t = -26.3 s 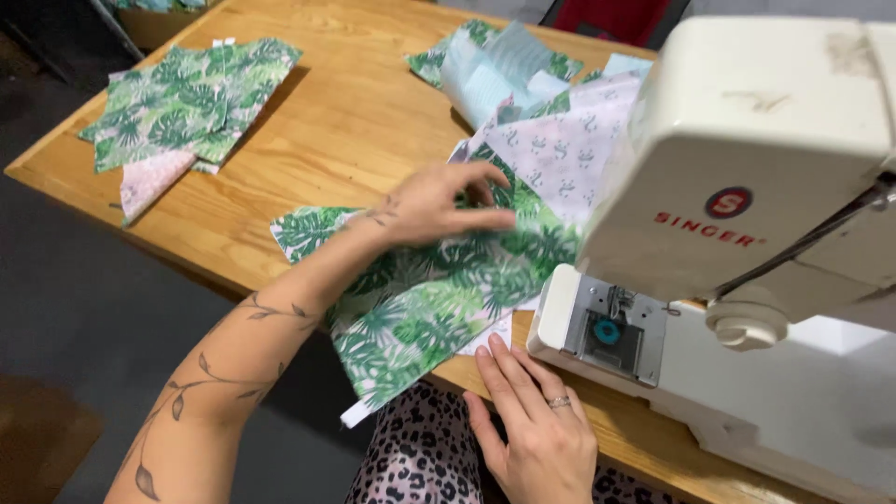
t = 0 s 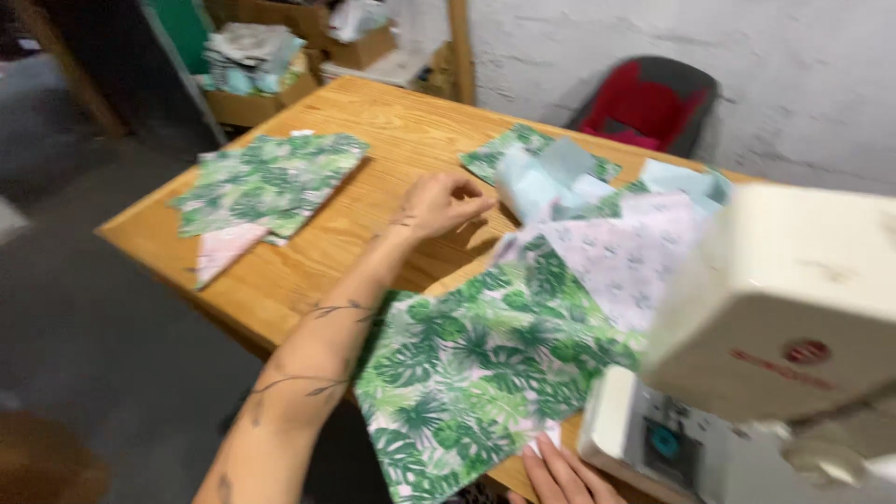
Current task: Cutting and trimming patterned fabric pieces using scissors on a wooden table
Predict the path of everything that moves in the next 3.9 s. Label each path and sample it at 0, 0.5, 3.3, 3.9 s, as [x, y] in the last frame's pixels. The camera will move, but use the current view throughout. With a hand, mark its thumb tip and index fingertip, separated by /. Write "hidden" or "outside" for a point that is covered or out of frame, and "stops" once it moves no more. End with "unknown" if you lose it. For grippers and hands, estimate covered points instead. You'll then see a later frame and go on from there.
green leaf-print fabric piece: [476, 357] [443, 373] [241, 234] [243, 177]
metal scissors: hidden hidden [463, 412] [373, 151]
left hand: [494, 210]/[481, 204] [510, 316]/[507, 298] [393, 141]/[406, 172] [331, 72]/[378, 110]
right hand: [510, 484]/[526, 445] [510, 497]/[521, 452] [440, 438]/[417, 478] [305, 158]/[314, 210]

